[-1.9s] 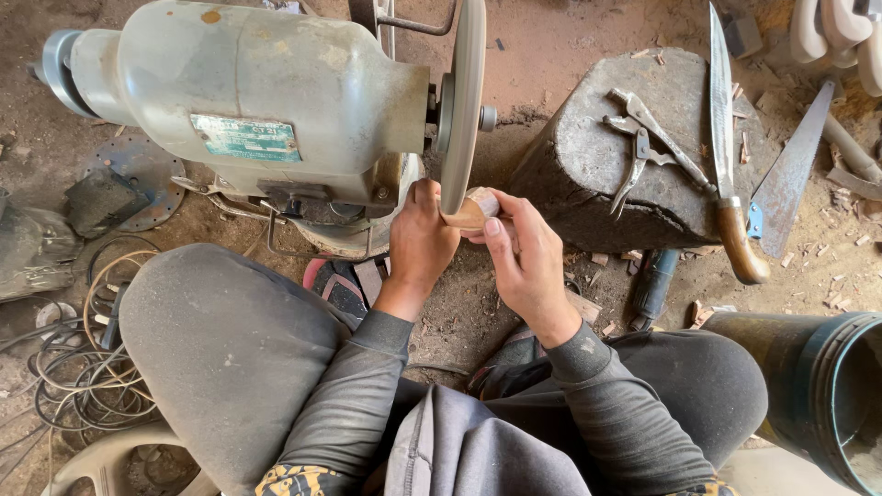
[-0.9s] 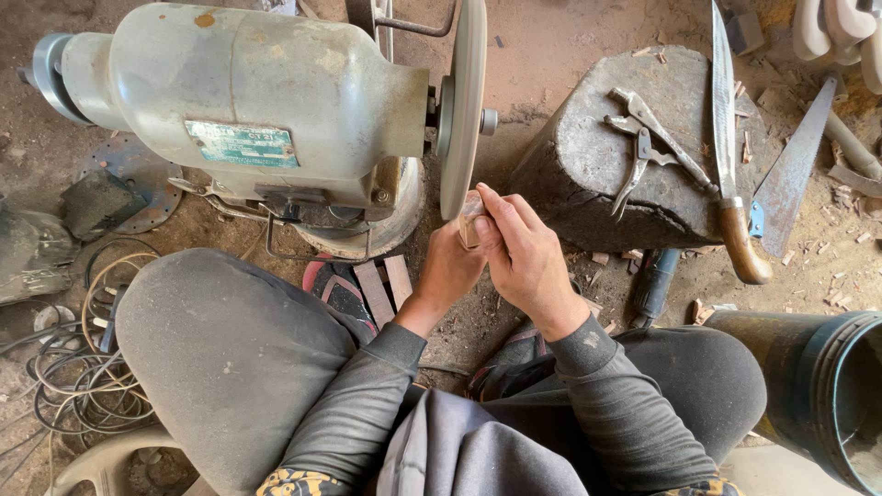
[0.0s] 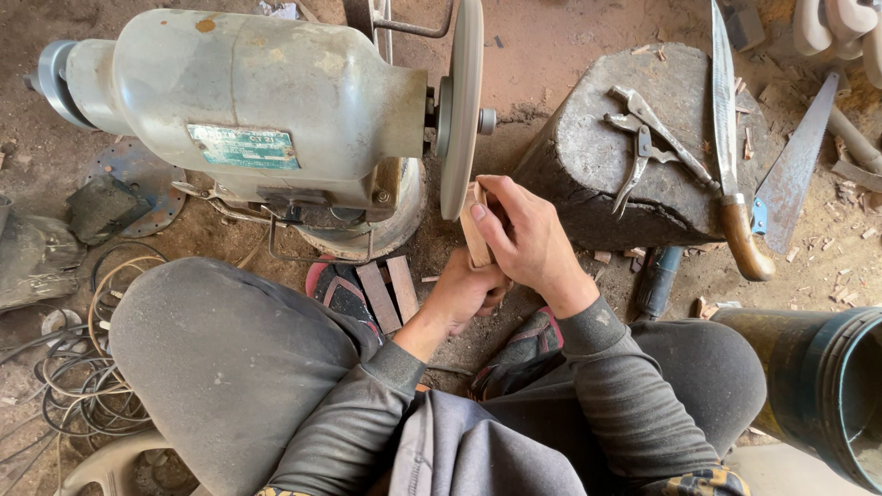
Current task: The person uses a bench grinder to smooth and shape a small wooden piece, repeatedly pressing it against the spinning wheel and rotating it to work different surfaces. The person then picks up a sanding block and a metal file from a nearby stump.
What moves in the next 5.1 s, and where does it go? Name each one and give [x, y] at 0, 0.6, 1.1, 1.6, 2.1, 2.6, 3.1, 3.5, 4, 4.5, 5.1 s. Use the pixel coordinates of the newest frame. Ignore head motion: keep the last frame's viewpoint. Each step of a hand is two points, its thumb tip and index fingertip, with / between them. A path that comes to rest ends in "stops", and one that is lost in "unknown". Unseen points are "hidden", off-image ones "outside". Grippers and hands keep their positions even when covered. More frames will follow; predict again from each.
small curved wooden handle: [475, 227] [477, 226] [476, 220] [474, 212] [473, 207] [475, 196] [474, 187] [480, 179] [480, 180] [483, 231] [490, 234]
left hand: [507, 276]/[501, 280] [499, 282]/[494, 284] [498, 271]/[500, 271] [494, 254]/[487, 259] [488, 248]/[496, 260] [478, 242]/[497, 247] [479, 229]/[493, 239] [484, 220]/[496, 230] [485, 221]/[497, 231] [501, 273]/[507, 266] [479, 251]/[470, 229]
right hand: [478, 207]/[480, 180] [476, 192]/[481, 172] [477, 173]/[487, 171] [479, 159]/[487, 163] [479, 150]/[487, 158] [479, 142]/[485, 145] [484, 133]/[494, 147] [489, 121]/[502, 140] [492, 121]/[505, 135] [496, 213]/[484, 185] [522, 250]/[510, 202]

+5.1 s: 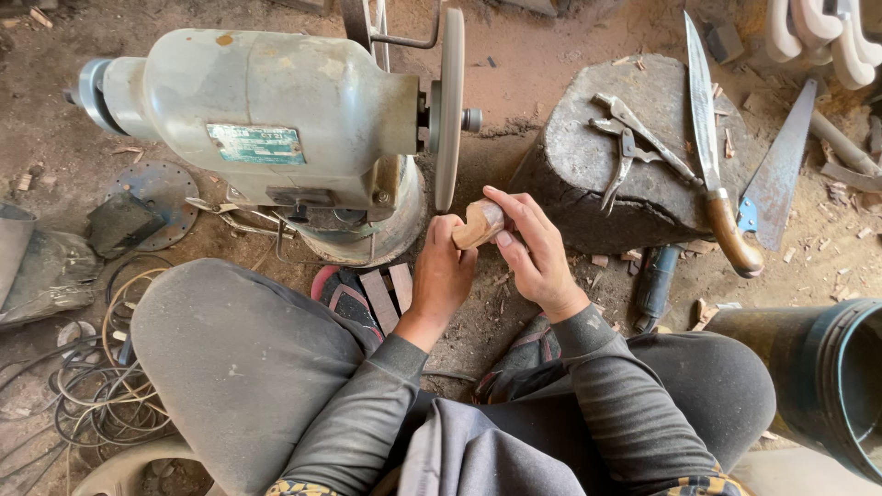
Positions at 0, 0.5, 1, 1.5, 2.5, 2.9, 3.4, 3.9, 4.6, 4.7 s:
small curved wooden handle: [477, 225] [464, 212] [468, 214] [473, 217] [465, 201] [464, 190] [466, 180] [490, 179] [526, 214] [526, 211]
left hand: [469, 244]/[459, 222] [465, 230]/[458, 211] [488, 250]/[484, 218] [504, 254]/[503, 247] [487, 235]/[486, 237] [470, 235]/[487, 234] [466, 217]/[479, 227] [494, 222]/[501, 227] [511, 237]/[511, 237] [509, 236]/[508, 240]
right hand: [504, 236]/[492, 192] [476, 218]/[472, 177] [475, 201]/[471, 161] [470, 188]/[473, 160] [467, 147]/[477, 155] [469, 138]/[477, 150] [471, 132]/[484, 147] [502, 141]/[488, 153] [572, 190]/[541, 195] [579, 185]/[541, 175]

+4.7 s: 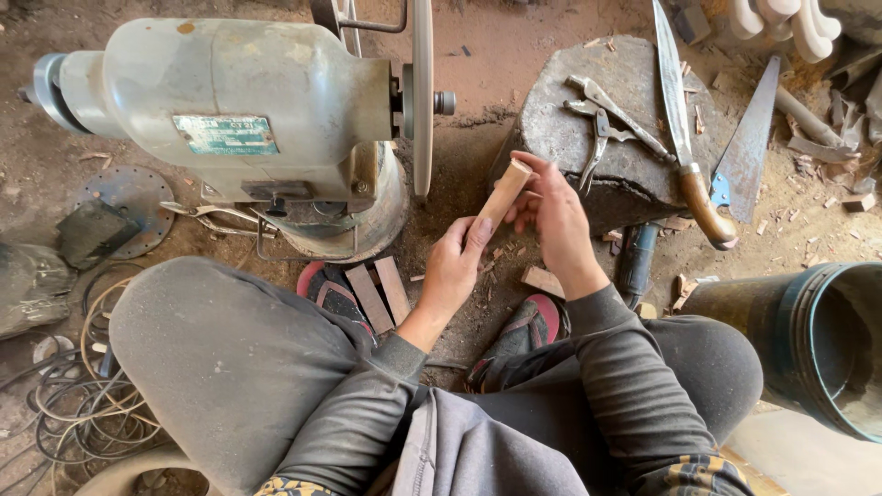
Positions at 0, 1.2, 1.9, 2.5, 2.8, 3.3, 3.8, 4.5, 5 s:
small curved wooden handle: [502, 197] [463, 157] [454, 157] [447, 167] [435, 191] [429, 242] [460, 193] [454, 160] [446, 166]
left hand: [486, 223]/[487, 228] [431, 199]/[444, 201] [421, 206]/[437, 205] [414, 212]/[430, 214] [406, 229]/[421, 236] [406, 277]/[426, 274] [441, 230]/[450, 221] [416, 203]/[441, 199] [403, 204]/[431, 208]
right hand: [553, 168]/[515, 160] [478, 146]/[484, 115] [464, 143]/[471, 116] [460, 148]/[462, 123] [447, 165]/[450, 142] [438, 218]/[439, 194] [482, 179]/[481, 147] [464, 146]/[473, 113] [456, 148]/[465, 116]

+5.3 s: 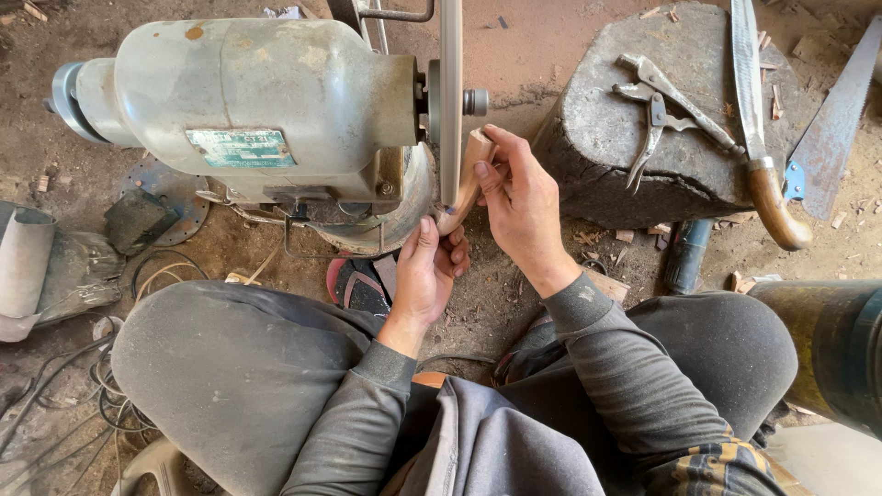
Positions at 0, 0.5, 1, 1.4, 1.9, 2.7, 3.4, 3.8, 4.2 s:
small curved wooden handle: [467, 182] [455, 226] [481, 212] [482, 178] [479, 179] [480, 245] [472, 174] [468, 216] [462, 284]
left hand: [420, 218]/[454, 220] [415, 252]/[451, 254] [469, 258]/[462, 239] [470, 223]/[464, 213] [470, 225]/[464, 214] [478, 288]/[471, 279] [458, 212]/[473, 212] [455, 250]/[468, 258] [426, 256]/[451, 233]
right hand: [478, 164]/[485, 130] [466, 202]/[473, 172] [500, 200]/[503, 163] [497, 160]/[503, 125] [490, 152]/[498, 118] [495, 226]/[491, 189] [479, 142]/[490, 105] [478, 193]/[484, 155] [502, 330]/[495, 315]

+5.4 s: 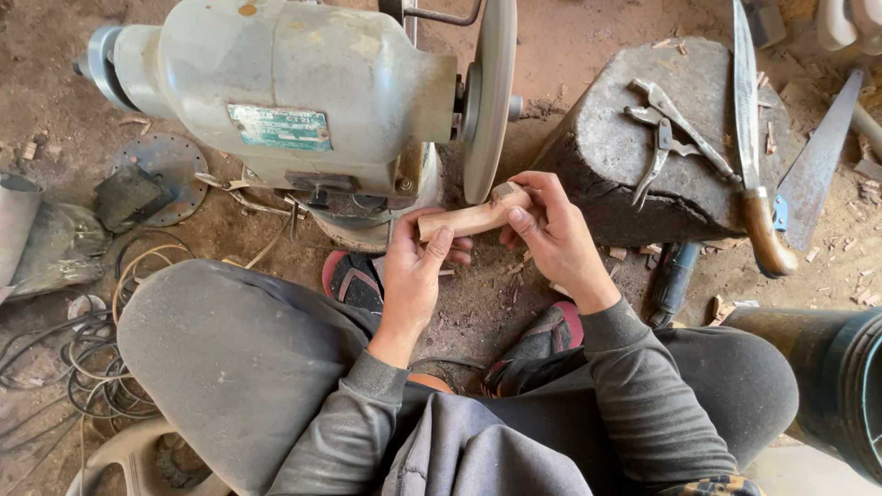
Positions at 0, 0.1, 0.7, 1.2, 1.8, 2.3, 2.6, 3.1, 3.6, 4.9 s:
small curved wooden handle: [475, 216] [474, 215] [459, 208] [460, 212] [457, 206] [464, 210] [464, 207] [457, 210] [462, 207] [449, 215]
left hand: [443, 232]/[442, 213] [442, 227]/[440, 210] [426, 209]/[424, 193] [428, 214]/[428, 203] [421, 200]/[427, 191] [428, 207]/[437, 209] [425, 202]/[440, 203] [416, 201]/[431, 203] [430, 210]/[425, 199] [430, 216]/[416, 199]
right hand: [509, 211]/[512, 183] [508, 209]/[513, 181] [494, 204]/[501, 184] [494, 203]/[501, 185] [490, 198]/[502, 189] [506, 194]/[505, 182] [498, 191]/[503, 181] [490, 199]/[502, 184] [503, 197]/[501, 173] [488, 213]/[487, 190]

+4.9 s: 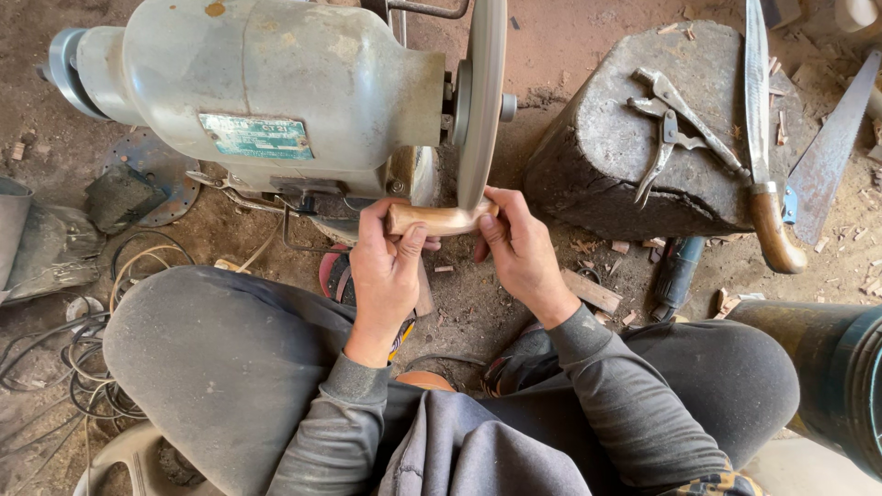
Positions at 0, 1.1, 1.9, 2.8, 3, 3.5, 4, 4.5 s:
small curved wooden handle: [441, 220] [449, 207] [484, 231] [466, 221] [468, 221] [507, 230] [517, 210] [510, 178]
left hand: [420, 223]/[406, 205] [410, 207]/[414, 192] [480, 272]/[475, 253] [438, 233]/[449, 224] [445, 245]/[453, 227] [509, 284]/[487, 232] [528, 218]/[549, 200] [519, 184]/[536, 180]
right hand: [482, 218]/[481, 194] [490, 201]/[493, 176] [506, 191]/[503, 172] [501, 186]/[503, 181] [500, 182]/[499, 178] [498, 232]/[502, 217] [521, 226]/[529, 204] [524, 190]/[528, 179]

